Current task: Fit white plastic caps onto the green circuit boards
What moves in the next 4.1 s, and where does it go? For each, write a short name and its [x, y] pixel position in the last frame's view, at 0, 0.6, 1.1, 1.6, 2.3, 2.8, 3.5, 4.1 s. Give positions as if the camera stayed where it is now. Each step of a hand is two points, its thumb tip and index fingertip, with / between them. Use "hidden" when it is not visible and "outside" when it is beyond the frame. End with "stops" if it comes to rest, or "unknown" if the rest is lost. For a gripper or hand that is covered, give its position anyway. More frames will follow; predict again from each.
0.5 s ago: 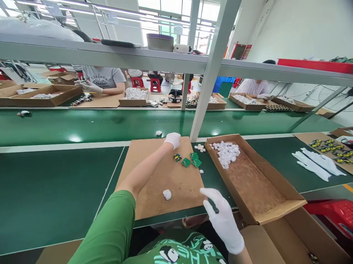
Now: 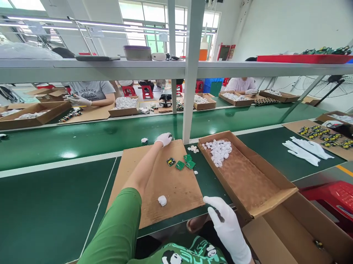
green circuit board with white cap: [170, 136] [152, 141] stops
green circuit board: [171, 161] [171, 161] [171, 160] [169, 163] [167, 178] [172, 206] [172, 212] [178, 216]
white plastic cap: [162, 200] [162, 200] [162, 200] hidden hidden hidden [176, 211] [175, 218]
left hand: [173, 139]/[171, 137] [155, 138]/[152, 136] [173, 163]/[173, 158] [167, 171]/[167, 159] [171, 182]/[170, 170] [179, 212]/[176, 191] [174, 232]/[180, 199] [179, 210]/[182, 214]
right hand: [209, 208]/[206, 200] [208, 208]/[204, 200] [184, 200]/[181, 189] [167, 204]/[158, 196] [181, 200]/[182, 195] [179, 205]/[169, 194] [173, 220]/[171, 203] [174, 228]/[172, 203]

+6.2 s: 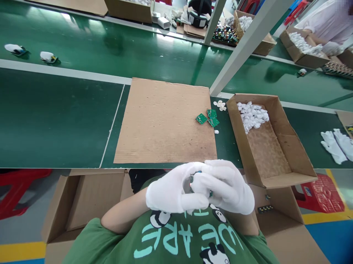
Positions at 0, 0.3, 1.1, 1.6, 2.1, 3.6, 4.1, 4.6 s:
green circuit board: [201, 184] [200, 183] [205, 179] [227, 183] [207, 160] [120, 38] stops
white plastic cap: [200, 183] [199, 183] hidden hidden [212, 159] [237, 57] stops
handful of white plastic caps: hidden hidden hidden hidden hidden [263, 120] [273, 119] [301, 118]
left hand: [205, 200]/[206, 193] [209, 202]/[206, 190] [207, 192]/[207, 184] [207, 185]/[212, 179] [192, 146]/[204, 141] [182, 162]/[185, 158] [195, 162]/[197, 161] [262, 141]/[251, 134]
right hand: [197, 194]/[195, 182] [201, 194]/[196, 179] [201, 190]/[200, 170] [205, 188]/[204, 165] [201, 167]/[197, 147] [271, 107]/[270, 108] [287, 109]/[283, 107] [304, 111]/[299, 111]

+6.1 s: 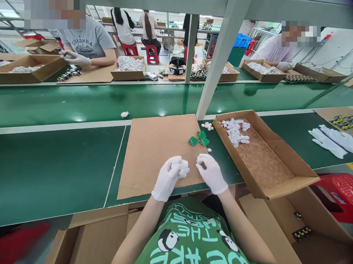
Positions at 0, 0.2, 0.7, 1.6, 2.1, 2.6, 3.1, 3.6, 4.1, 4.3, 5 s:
handful of white plastic caps: [183, 169] [186, 167] [185, 164] [181, 164] [185, 168] [186, 172] [184, 172] [175, 168] [178, 171] [177, 171] [182, 174]
white plastic cap: hidden hidden [191, 165] [199, 159] stops
left hand: [183, 161]/[177, 169] [185, 164]/[182, 161] [185, 161]/[181, 160] [187, 161]/[181, 159] [191, 166]/[185, 163] [194, 176]/[189, 164] [183, 167]/[184, 166] [173, 160]/[175, 163] [175, 162]/[178, 160] [173, 159]/[178, 162] [187, 179]/[183, 160]
right hand: [197, 161]/[199, 160] [193, 165]/[194, 155] [194, 161]/[191, 159] [204, 171]/[200, 172] [206, 167]/[202, 165] [191, 170]/[186, 163] [191, 170]/[186, 163] [187, 164]/[188, 165] [183, 174]/[185, 168] [191, 171]/[192, 170] [184, 174]/[182, 166]

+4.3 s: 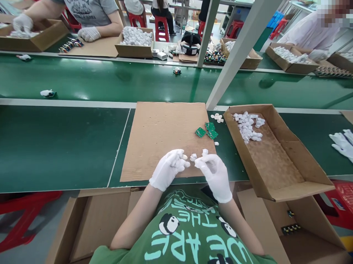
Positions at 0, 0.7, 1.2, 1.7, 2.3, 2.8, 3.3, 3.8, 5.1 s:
left hand: [179, 150]/[183, 153] [191, 171]/[189, 152] [192, 170]/[191, 160] [191, 169]/[190, 158] [178, 161]/[182, 150] [187, 167]/[185, 152] [186, 165]/[189, 163] [187, 165]/[188, 161] [185, 165]/[183, 167]
right hand: [197, 164]/[198, 164] [189, 166]/[187, 158] [190, 163]/[192, 159] [189, 164]/[193, 160] [194, 148]/[191, 145] [187, 165]/[183, 159] [200, 156]/[198, 151] [191, 164]/[193, 156] [189, 156]/[187, 155]

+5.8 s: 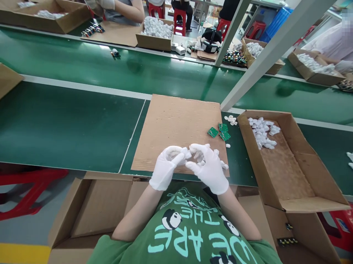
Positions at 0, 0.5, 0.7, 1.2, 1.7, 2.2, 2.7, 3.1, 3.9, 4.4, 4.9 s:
handful of white plastic caps: [180, 155] [192, 164] [196, 168] [190, 153] stops
green circuit board: [213, 132] [213, 132] [213, 132] [213, 132] [213, 132] [213, 132] [213, 132] [213, 132] [214, 133] [213, 132] [208, 155]
left hand: [186, 153]/[184, 153] [195, 159]/[193, 158] [196, 164]/[197, 162] [190, 160]/[193, 152] [234, 166]/[235, 167] [223, 161]/[226, 158] [220, 169]/[223, 164] [209, 155]/[212, 148] [211, 136]/[217, 130] [217, 139]/[221, 131] [210, 149]/[214, 146]
right hand: [188, 158]/[190, 147] [197, 162]/[198, 161] [210, 161]/[209, 162] [226, 168]/[227, 164] [235, 168]/[240, 167] [249, 168]/[252, 165] [241, 169]/[243, 163] [244, 171]/[242, 159] [222, 162]/[222, 158] [239, 168]/[239, 155] [236, 166]/[236, 162]

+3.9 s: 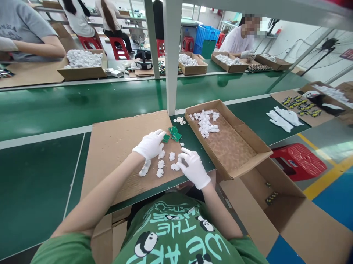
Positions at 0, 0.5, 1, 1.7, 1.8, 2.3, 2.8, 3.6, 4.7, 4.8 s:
green circuit board: [165, 139] [164, 138] [149, 165] [164, 175] [165, 175] [166, 181] [162, 185] [165, 179] [163, 190] [162, 191]
white plastic cap: hidden hidden [184, 159] [175, 173] [174, 173] [172, 174] [169, 182] [167, 176] [164, 191] [163, 190]
left hand: [162, 144]/[167, 136] [167, 144]/[170, 135] [143, 160]/[152, 154] [159, 176]/[164, 163] [162, 180]/[164, 162] [157, 178]/[167, 167] [160, 186]/[166, 171] [167, 188]/[161, 170] [173, 197]/[171, 199] [173, 199]/[170, 196]
right hand: [179, 162]/[177, 159] [189, 162]/[185, 151] [183, 162]/[182, 159] [174, 177]/[179, 175] [172, 176]/[178, 173] [177, 178]/[169, 171] [173, 189]/[166, 183] [166, 190]/[173, 171] [163, 196]/[160, 190] [162, 195]/[156, 192]

